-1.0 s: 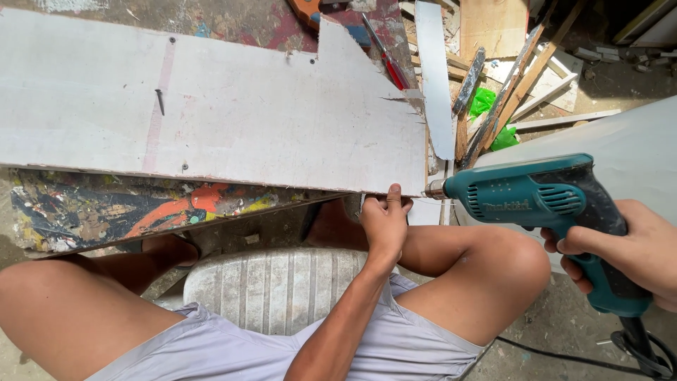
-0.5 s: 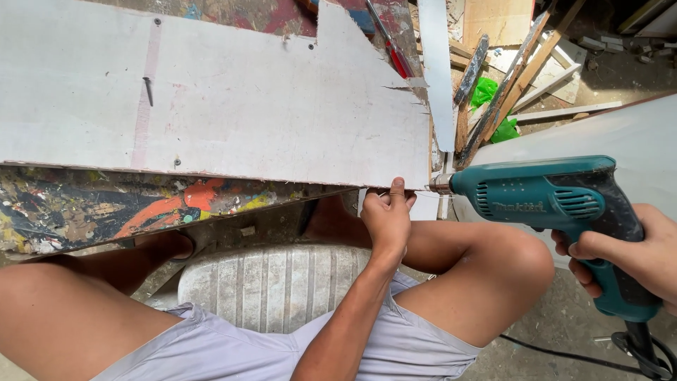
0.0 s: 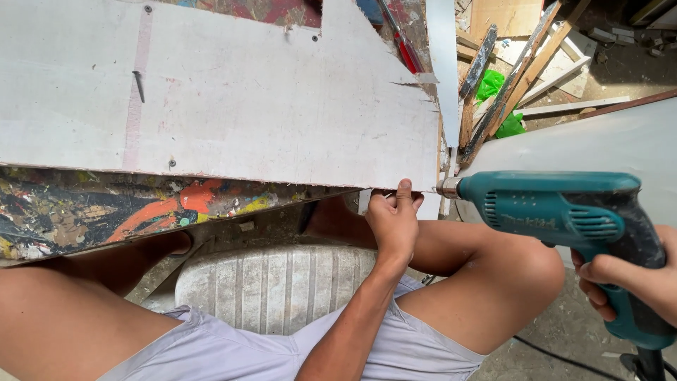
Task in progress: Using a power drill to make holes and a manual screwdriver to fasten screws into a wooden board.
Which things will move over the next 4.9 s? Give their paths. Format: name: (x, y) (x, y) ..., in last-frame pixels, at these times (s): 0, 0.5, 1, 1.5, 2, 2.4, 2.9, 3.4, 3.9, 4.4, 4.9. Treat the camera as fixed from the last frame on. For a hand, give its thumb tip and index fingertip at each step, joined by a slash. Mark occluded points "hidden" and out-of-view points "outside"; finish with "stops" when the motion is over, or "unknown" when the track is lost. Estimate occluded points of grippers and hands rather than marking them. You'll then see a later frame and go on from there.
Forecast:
teal Makita power drill: (577, 217) (583, 210) (590, 204) (596, 202) (601, 205) (593, 210) (585, 212) (561, 207) (559, 197) (540, 63) outside
left hand: (405, 180)/(391, 210) (406, 181)/(396, 210) (406, 182)/(396, 212) (408, 183)/(402, 212) (408, 183)/(406, 209) (408, 182)/(407, 204) (407, 182)/(406, 205) (407, 181)/(404, 204) (405, 179)/(407, 201) (404, 180)/(403, 205) (402, 179)/(395, 206)
right hand: (580, 264)/(574, 256) (585, 256)/(571, 245) (596, 257)/(585, 244) (607, 252)/(591, 245) (608, 255)/(593, 252) (600, 259)/(587, 253) (595, 265)/(584, 253) (561, 254)/(555, 248) (572, 244)/(558, 250) (562, 121)/(587, 113) outside

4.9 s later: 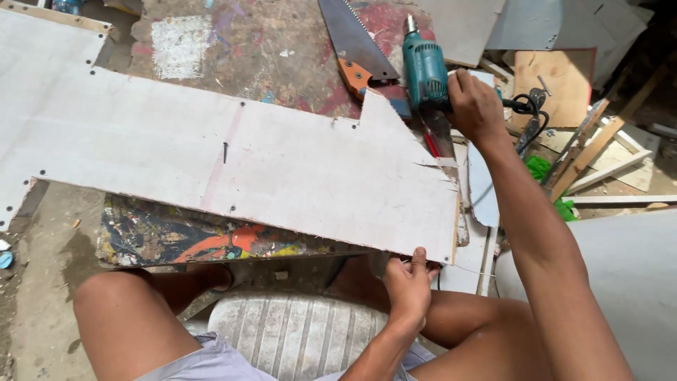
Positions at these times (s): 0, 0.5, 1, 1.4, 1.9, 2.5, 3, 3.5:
teal Makita power drill: (428, 76) (418, 71) (430, 91) stops
right hand: (449, 98)/(453, 87) (435, 117)/(434, 68) (474, 209)/(472, 218) (454, 257)/(448, 254) (449, 252)/(443, 247) (451, 250)/(447, 254) stops

